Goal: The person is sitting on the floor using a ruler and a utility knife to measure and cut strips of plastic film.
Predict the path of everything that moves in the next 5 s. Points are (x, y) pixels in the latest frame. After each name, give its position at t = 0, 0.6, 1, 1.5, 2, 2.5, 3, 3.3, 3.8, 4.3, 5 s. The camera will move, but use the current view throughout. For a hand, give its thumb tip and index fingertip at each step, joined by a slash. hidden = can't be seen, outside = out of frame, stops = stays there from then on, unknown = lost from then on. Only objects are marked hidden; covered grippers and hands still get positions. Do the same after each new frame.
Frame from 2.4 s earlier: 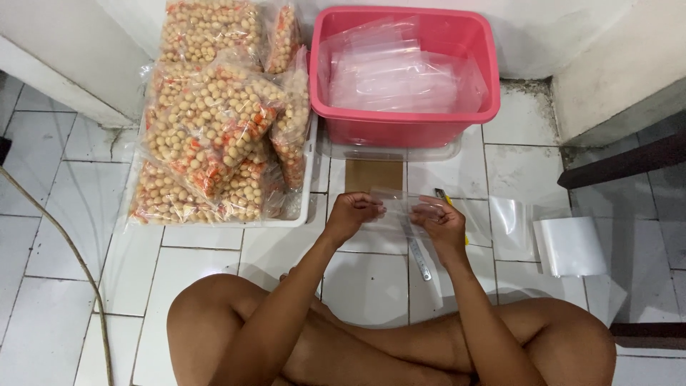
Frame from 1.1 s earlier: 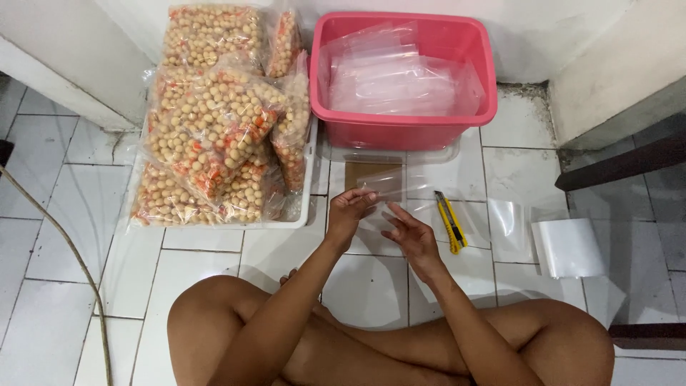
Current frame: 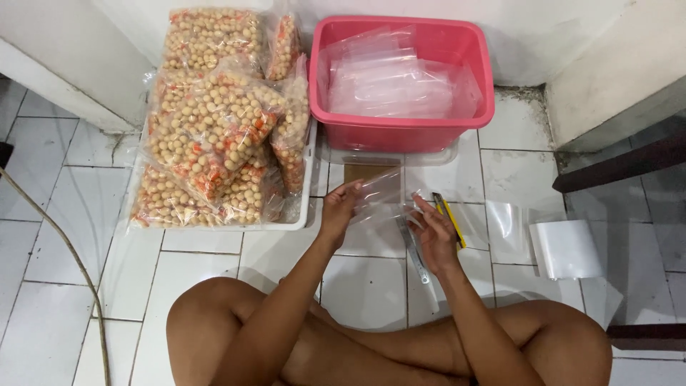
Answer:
clear plastic film piece: (382, 196) (397, 218) (391, 218) (392, 220) (381, 211) (400, 208) (420, 160) (414, 64) (401, 91) hidden hidden
metal ruler: (414, 251) (414, 251) (414, 251) (414, 251) (414, 251) (414, 251) (414, 251) (414, 251) (414, 251) (406, 239) (391, 245)
left hand: (360, 185)/(363, 180) (392, 221)/(398, 223) (373, 201)/(378, 200) (370, 198)/(376, 202) (364, 190)/(367, 188) (369, 204)/(372, 204) (368, 228)/(365, 205) (373, 237)/(367, 209) (365, 238)/(365, 208) (361, 256)/(366, 208) (371, 282)/(343, 214)
right hand: (425, 211)/(419, 197) (396, 222)/(395, 217) (411, 213)/(409, 213) (421, 210)/(412, 209) (404, 220)/(409, 210) (422, 213)/(428, 209) (450, 170)/(457, 166) (447, 59)/(456, 54) (439, 67)/(470, 38) (410, 256)/(417, 226) (392, 269)/(391, 247)

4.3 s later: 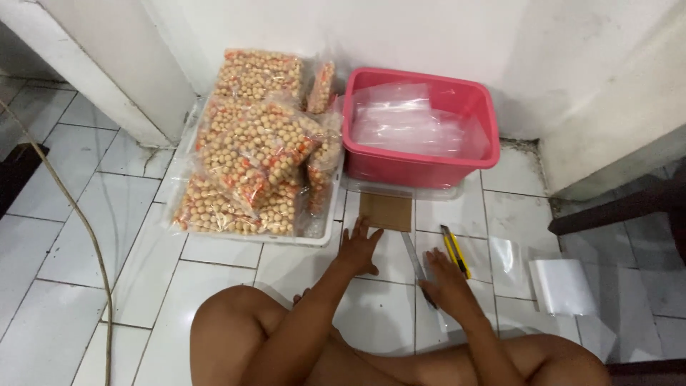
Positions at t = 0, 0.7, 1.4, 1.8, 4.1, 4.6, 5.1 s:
metal ruler: (416, 265) (404, 270) (398, 271) (398, 276) stops
left hand: (375, 277)/(381, 232) (383, 302)/(359, 236) (381, 295)/(359, 234) (382, 292)/(359, 234) (384, 277)/(358, 231) stops
right hand: (419, 281)/(426, 253) (403, 292)/(403, 271) (406, 300)/(398, 277) (402, 306)/(396, 281) unknown

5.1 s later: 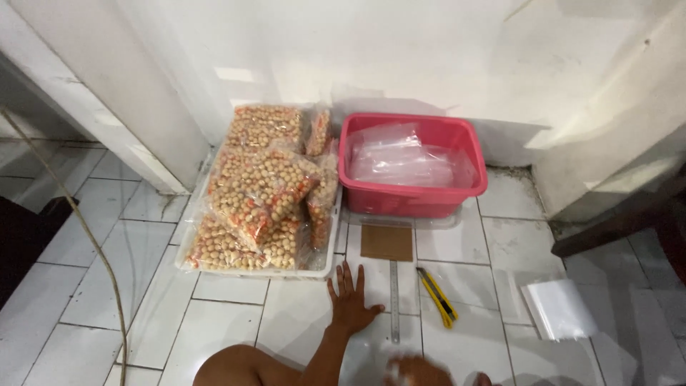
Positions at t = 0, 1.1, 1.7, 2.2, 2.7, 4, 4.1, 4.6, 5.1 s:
metal ruler: (394, 301) (394, 301) (394, 301) (394, 301) (394, 301) (387, 318) (385, 317) (406, 341) (427, 356)
yellow utility knife: (436, 297) (412, 292) (460, 280) (467, 294) stops
roll of clear plastic film: (560, 309) (560, 309) (560, 309) (560, 309) (589, 317) (605, 294) stops
left hand: (385, 307)/(360, 266) (397, 324)/(367, 267) (388, 302)/(380, 276) (388, 302)/(380, 277) (388, 302)/(379, 277) (379, 294)/(371, 270) (377, 294)/(373, 272) (373, 296)/(375, 273) (374, 291)/(375, 278)
right hand: (393, 371)/(393, 345) (408, 300)/(416, 289) (453, 283)/(469, 284) (455, 287)/(479, 279) (512, 285)/(542, 277) (379, 319)/(386, 309) (375, 332)/(377, 319) (429, 338)/(428, 334) (448, 361)/(446, 354)

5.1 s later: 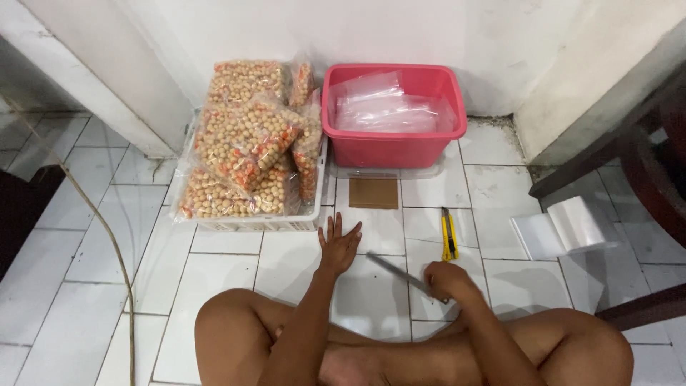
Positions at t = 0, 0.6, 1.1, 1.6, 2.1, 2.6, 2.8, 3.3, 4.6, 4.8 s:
metal ruler: (405, 276) (401, 254) (395, 248) stops
left hand: (360, 231)/(361, 221) (358, 236)/(357, 220) (356, 234)/(358, 218) (354, 235)/(357, 217) (386, 238)/(395, 222) (395, 241)/(398, 222) (395, 242)/(397, 223) (396, 245)/(397, 223) (404, 260)/(397, 225) (403, 260)/(396, 226)
right hand: (430, 291)/(428, 285) (409, 282)/(407, 260) (395, 275)/(393, 248) (398, 266)/(395, 239) (393, 265)/(393, 237) (393, 263)/(394, 236) (394, 262)/(394, 236) (394, 262)/(394, 234) (414, 250)/(413, 233) (424, 241)/(430, 226)

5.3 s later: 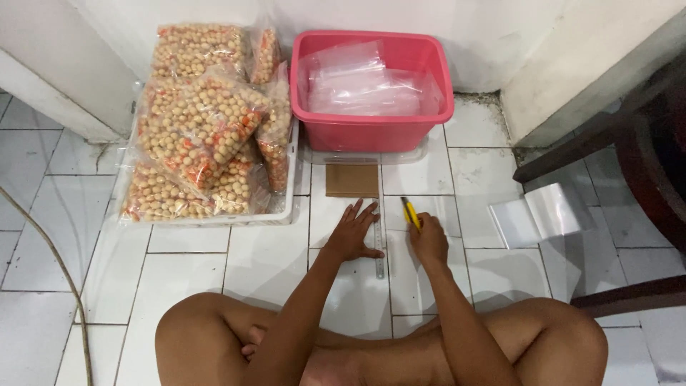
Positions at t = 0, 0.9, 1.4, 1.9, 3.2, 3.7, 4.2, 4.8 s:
yellow utility knife: (414, 218) (388, 227) (394, 257) (387, 215) (388, 204) (384, 227) (404, 256) (414, 213)
left hand: (386, 257)/(379, 219) (383, 258)/(380, 218) (386, 258)/(376, 220) (383, 257)/(375, 221) (384, 260)/(376, 223) (384, 256)/(376, 219) (387, 258)/(375, 216) (368, 229)/(364, 204)
right hand: (412, 225)/(415, 221) (393, 237)/(390, 226) (402, 259)/(397, 252) (391, 220)/(389, 207) (394, 214)/(391, 201) (395, 233)/(388, 231) (403, 253)/(400, 242) (397, 228)/(405, 211)

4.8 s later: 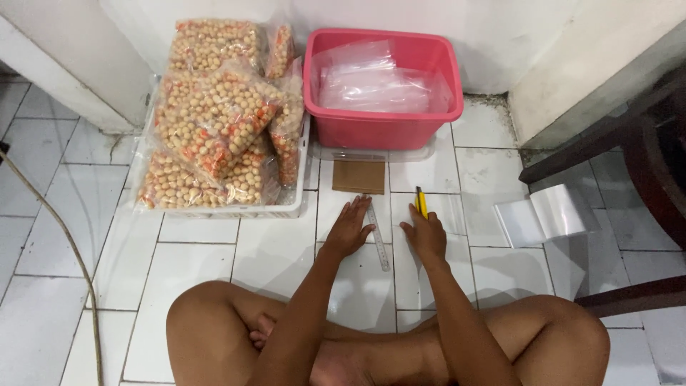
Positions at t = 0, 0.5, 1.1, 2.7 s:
clear plastic film piece: (352, 219) (341, 218) (351, 200) (351, 185)
left hand: (374, 225)/(371, 201) (363, 219)/(351, 204) (354, 203)/(355, 194) (342, 202)/(344, 187)
right hand: (403, 225)/(411, 209) (401, 227)/(404, 214) (394, 220)/(392, 219) outside/(408, 357)

